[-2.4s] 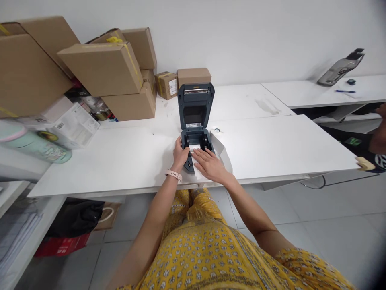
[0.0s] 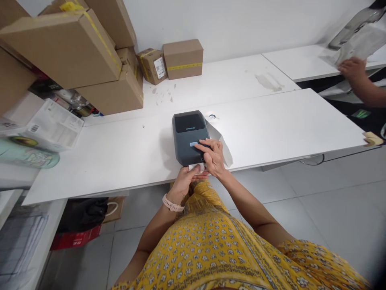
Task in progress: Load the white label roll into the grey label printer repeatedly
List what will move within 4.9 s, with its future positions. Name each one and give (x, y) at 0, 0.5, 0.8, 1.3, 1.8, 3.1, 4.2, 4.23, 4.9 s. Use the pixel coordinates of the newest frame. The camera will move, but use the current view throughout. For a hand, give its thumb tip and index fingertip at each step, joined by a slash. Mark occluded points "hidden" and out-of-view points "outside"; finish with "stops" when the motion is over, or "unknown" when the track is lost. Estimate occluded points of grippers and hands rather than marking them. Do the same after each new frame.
grey label printer: (191, 139) (190, 138) (191, 137) (191, 137) (189, 137) (188, 123) stops
small white label roll: hidden hidden hidden hidden hidden (191, 140) (188, 136) (192, 132) (226, 134)
left hand: (203, 164)/(205, 168) (202, 165)/(203, 165) (202, 165)/(204, 169) (202, 164)/(202, 172) (201, 165)/(202, 166) (182, 138)/(173, 125) (178, 140)/(171, 125) stops
right hand: (206, 153)/(194, 146) (201, 154)/(192, 147) (198, 152)/(191, 147) (199, 151)/(192, 147) (195, 147)/(191, 146) (212, 76)/(212, 53) (193, 140)/(183, 130) (194, 140)/(185, 128) (222, 141)/(223, 133)

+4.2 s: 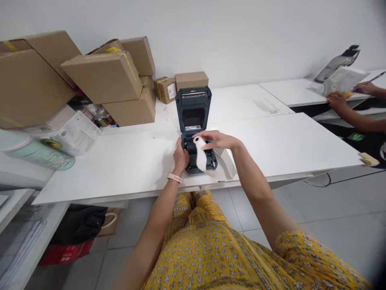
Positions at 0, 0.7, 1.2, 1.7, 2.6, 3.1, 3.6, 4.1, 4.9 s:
grey label printer: (195, 131) (195, 133) (195, 132) (196, 132) (195, 131) (195, 132) (195, 133) (195, 133) (197, 148)
small white label roll: (199, 143) (229, 147) (225, 147) stops
large white label roll: (215, 130) (215, 130) (215, 130) (215, 125) (196, 147) (196, 146) (196, 147) (197, 147) hidden
left hand: (185, 150)/(180, 136) (185, 150)/(181, 137) (185, 151)/(182, 137) (185, 151)/(182, 137) (184, 150)/(182, 137) (184, 150)/(182, 138) (194, 157)/(182, 149) (199, 167)/(185, 156) (201, 171)/(187, 158)
right hand: (201, 149)/(193, 139) (226, 153)/(226, 146) (219, 141)/(216, 128) (209, 133)/(206, 124) (190, 153)/(186, 140) (193, 173)/(191, 160) (197, 176)/(192, 166) (205, 69)/(195, 77) (209, 165)/(200, 156)

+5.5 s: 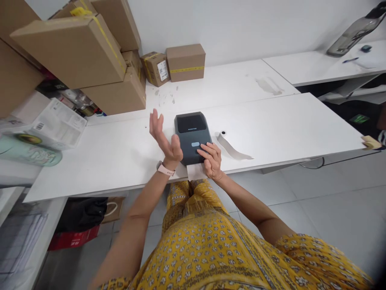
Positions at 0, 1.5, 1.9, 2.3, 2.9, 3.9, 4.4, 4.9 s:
left hand: (174, 130)/(160, 115) (178, 152)/(175, 142) (181, 153)/(175, 141) (184, 157)/(176, 145) (198, 165)/(199, 170) (184, 166)/(186, 179) (181, 155)/(175, 145) (179, 158)/(173, 147)
right hand: (203, 159)/(194, 152) (211, 145)/(197, 137) (209, 144)/(195, 140) (207, 146)/(193, 146) (207, 146)/(193, 145) (198, 151)/(194, 147) (213, 153)/(211, 140) (214, 152)/(213, 140)

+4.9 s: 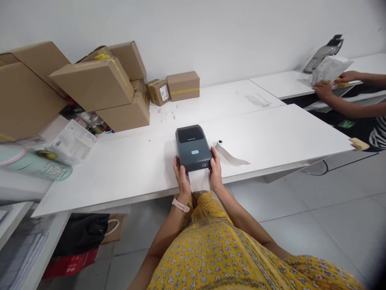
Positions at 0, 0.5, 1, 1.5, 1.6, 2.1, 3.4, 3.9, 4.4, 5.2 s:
grey label printer: (194, 147) (193, 146) (190, 135) (188, 131) (189, 131) (188, 127) (190, 132) stops
small white label roll: (220, 145) (220, 145) (220, 145) (220, 145) (220, 145) (220, 145) (220, 145) (228, 134) (191, 147) (190, 151)
large white label roll: hidden hidden (192, 146) (191, 144) (192, 143) (193, 141) (209, 133) stops
left hand: (181, 166)/(176, 157) (177, 164)/(176, 153) (181, 146)/(173, 136) (183, 151)/(173, 138) (182, 151)/(171, 137) (183, 152)/(170, 138) (182, 152)/(172, 139) (182, 151)/(173, 138) stops
right hand: (213, 159)/(212, 148) (217, 155)/(212, 145) (199, 101)/(202, 91) (186, 140)/(181, 135) (187, 147)/(182, 140) (197, 149)/(182, 134) (222, 134)/(219, 124) (230, 135)/(222, 131) (193, 149)/(186, 145) (192, 151)/(191, 154)

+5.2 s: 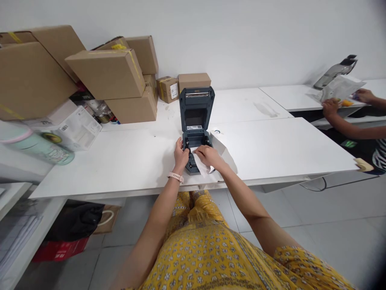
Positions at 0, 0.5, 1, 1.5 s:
right hand: (196, 151)/(195, 154) (195, 159)/(192, 155) (192, 166)/(191, 158) (195, 166)/(191, 160)

